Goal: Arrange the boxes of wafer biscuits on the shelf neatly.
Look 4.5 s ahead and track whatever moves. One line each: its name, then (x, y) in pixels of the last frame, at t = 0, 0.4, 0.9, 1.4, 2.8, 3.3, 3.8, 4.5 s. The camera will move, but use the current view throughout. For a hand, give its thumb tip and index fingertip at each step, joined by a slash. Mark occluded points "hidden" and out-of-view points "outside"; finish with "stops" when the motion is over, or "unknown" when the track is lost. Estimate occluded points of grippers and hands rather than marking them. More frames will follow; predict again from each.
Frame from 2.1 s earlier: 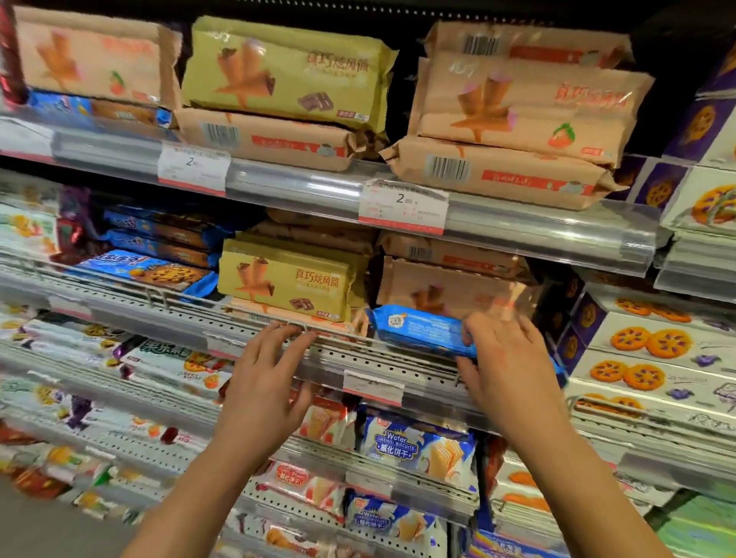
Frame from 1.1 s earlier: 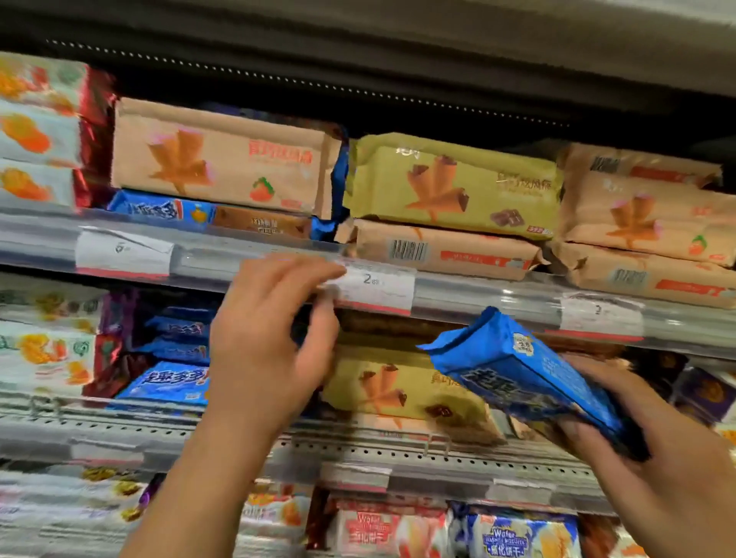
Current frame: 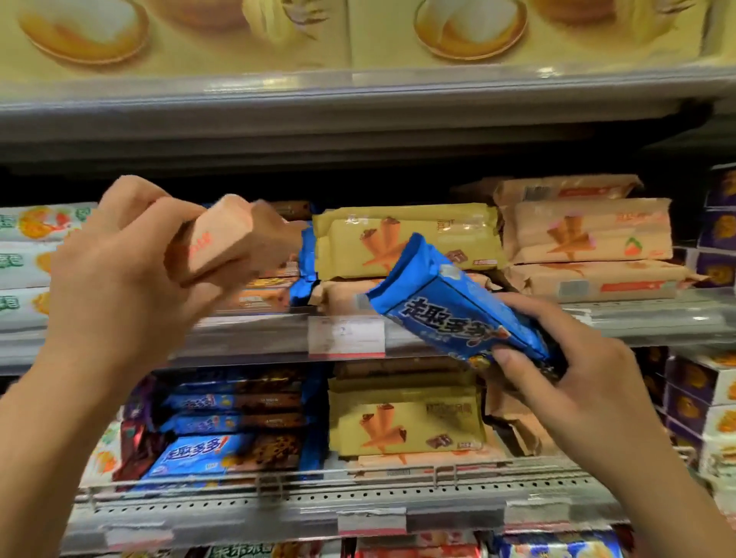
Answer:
blue chocolate chip cookie pack: (462, 313) (334, 279) (233, 258) (221, 257) (227, 252) stops
peach-colored strawberry wafer roll pack: (224, 244) (170, 409) (209, 401) (220, 395) (280, 459) (387, 464) (565, 432) (539, 404)
left hand: (249, 266)/(213, 231) (179, 394)/(156, 377) (174, 414)/(163, 374) (181, 399)/(160, 371) (159, 487)/(133, 476) (273, 494)/(283, 451) (565, 502)/(515, 414) (567, 459)/(523, 399)
right hand: (500, 354)/(491, 302) (353, 313)/(337, 259) (217, 245)/(209, 232) (208, 280)/(216, 227) (266, 464)/(300, 444) (403, 484)/(416, 448) (666, 470)/(670, 419) (620, 429)/(624, 397)

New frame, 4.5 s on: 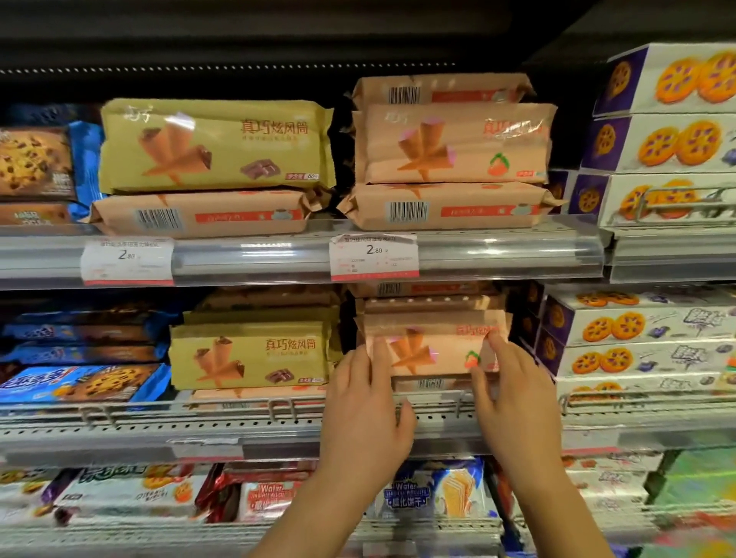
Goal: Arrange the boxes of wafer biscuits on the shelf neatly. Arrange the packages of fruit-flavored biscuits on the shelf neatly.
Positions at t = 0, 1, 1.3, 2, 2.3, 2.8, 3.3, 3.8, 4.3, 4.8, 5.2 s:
left hand: (405, 397)/(378, 337) (237, 483)/(228, 419) (97, 488)/(83, 429) outside outside outside outside outside outside outside outside
right hand: (475, 369)/(489, 338) (316, 447)/(313, 407) (315, 439)/(316, 399) (132, 481)/(166, 428) (55, 485)/(85, 420) (99, 475)/(102, 444) (46, 450)/(69, 443) outside outside outside outside

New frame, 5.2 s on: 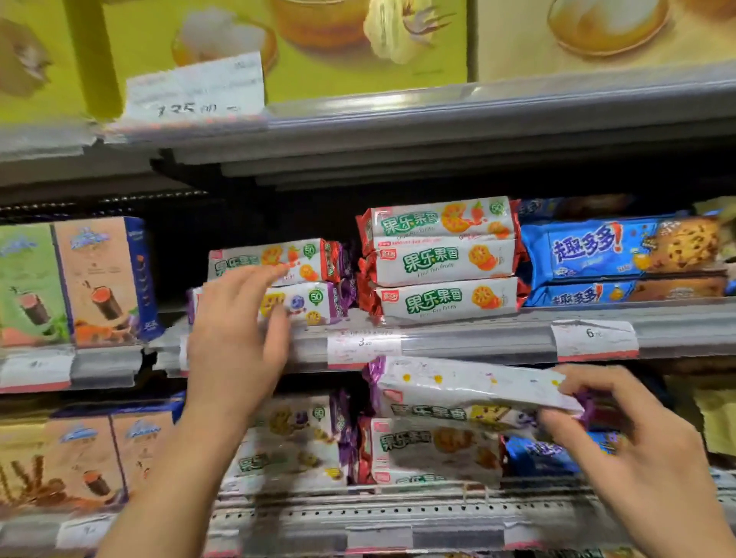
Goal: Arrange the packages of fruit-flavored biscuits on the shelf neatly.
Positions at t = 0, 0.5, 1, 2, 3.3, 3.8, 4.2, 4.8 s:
white and purple blueberry biscuit pack: (474, 394) (434, 386) (422, 299) (253, 268) (256, 267) (256, 267) (256, 267) hidden
white and red strawberry biscuit pack: (274, 261) (278, 265) (194, 265) (238, 403) (426, 385) (424, 391) stops
left hand: (276, 307)/(277, 269) (298, 290)/(273, 258) (195, 294)/(172, 245) (243, 418)/(249, 352) (393, 412)/(367, 381) (416, 440)/(376, 399) (438, 467)/(401, 409) outside
right hand: (539, 427)/(560, 395) (498, 415)/(500, 381) (481, 332)/(514, 303) (290, 266)/(285, 256) (483, 379)/(514, 363) (471, 399)/(480, 390) (508, 431)/(507, 424) outside

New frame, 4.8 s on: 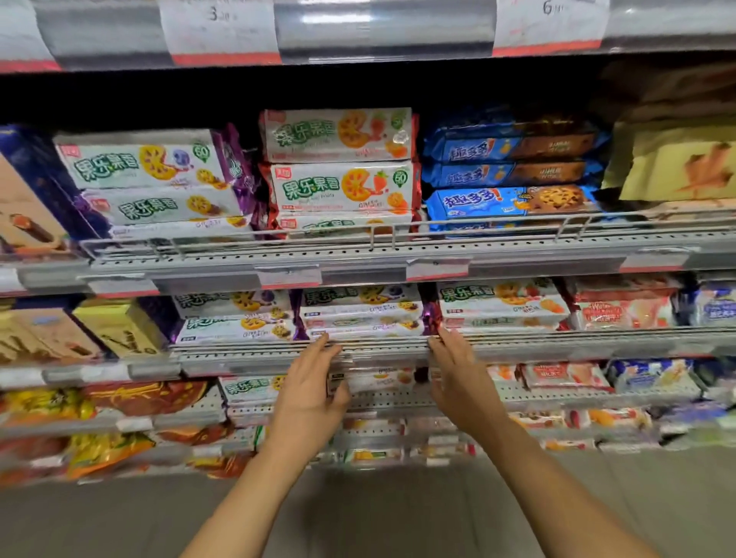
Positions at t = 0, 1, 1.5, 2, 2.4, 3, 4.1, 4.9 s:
red-trimmed breakfast biscuit pack: hidden hidden hidden (298, 424) (298, 424) (298, 424) (347, 470) (350, 507)
left hand: (344, 386)/(340, 346) (366, 480)/(358, 436) (372, 446)/(359, 403) (365, 436)/(358, 408) (362, 435)/(357, 409) (352, 442)/(351, 420) (350, 482)/(338, 460) (366, 512)/(349, 483)
right hand: (431, 378)/(428, 337) (426, 397)/(430, 334) (427, 390)/(439, 340) (420, 373)/(438, 339) (420, 408)/(418, 383) (428, 423)/(425, 402) (427, 422)/(424, 403) (451, 419)/(460, 416)

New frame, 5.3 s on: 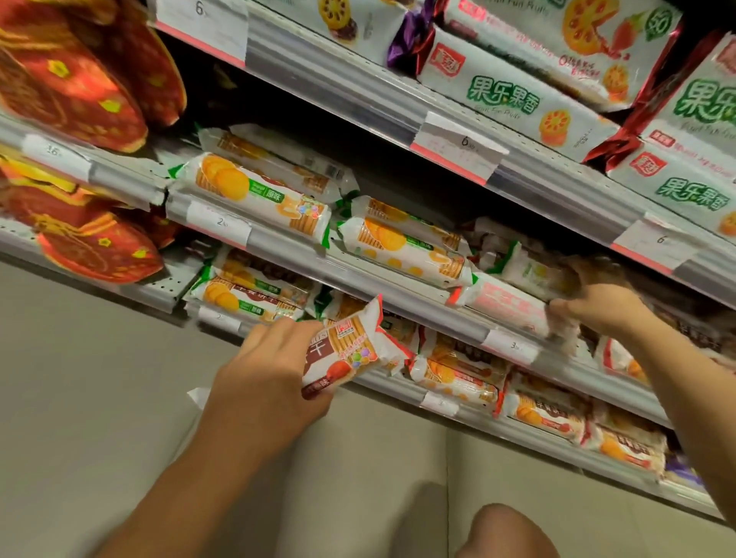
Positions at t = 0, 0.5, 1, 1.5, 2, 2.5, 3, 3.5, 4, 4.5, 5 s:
red-trimmed breakfast biscuit pack: (311, 366) (308, 355) (265, 341) (239, 352) (218, 354) (229, 348) (312, 379) (436, 382) (577, 279) (543, 275) (546, 266)
green-trimmed breakfast biscuit pack: (546, 277) (479, 267) (368, 223) (259, 151) (262, 152) (273, 157) stops
left hand: (332, 402)/(315, 332) (322, 392)/(309, 327) (293, 376)/(270, 320) (276, 387)/(250, 328) (258, 393)/(227, 338) (262, 377)/(235, 326) (293, 391)/(266, 338) (360, 373)/(372, 379) (534, 285)/(523, 269) (495, 297)/(478, 272) (528, 279)/(528, 260)
right hand: (549, 308)/(571, 313) (488, 297)/(493, 247) (356, 262)/(382, 201) (255, 168)/(257, 103) (282, 175)/(274, 128) (250, 262)/(256, 248) (344, 377)/(346, 368) (484, 392)/(484, 384) (615, 304)/(649, 303) (576, 310)/(589, 303) (589, 310)/(606, 276)

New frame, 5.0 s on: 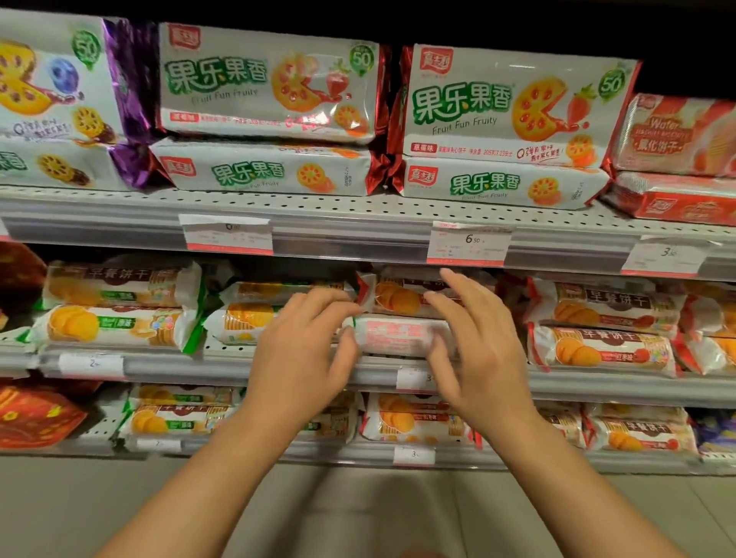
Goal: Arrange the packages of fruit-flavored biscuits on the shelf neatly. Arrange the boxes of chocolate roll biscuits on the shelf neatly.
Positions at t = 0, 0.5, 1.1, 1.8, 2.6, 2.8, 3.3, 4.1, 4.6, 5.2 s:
left hand: (350, 326)/(357, 303) (276, 239)/(264, 207) (270, 227)/(262, 213) (201, 217)/(223, 226) unknown
right hand: (439, 329)/(437, 291) (392, 271)/(415, 215) (401, 272)/(408, 220) (482, 247)/(433, 240) unknown

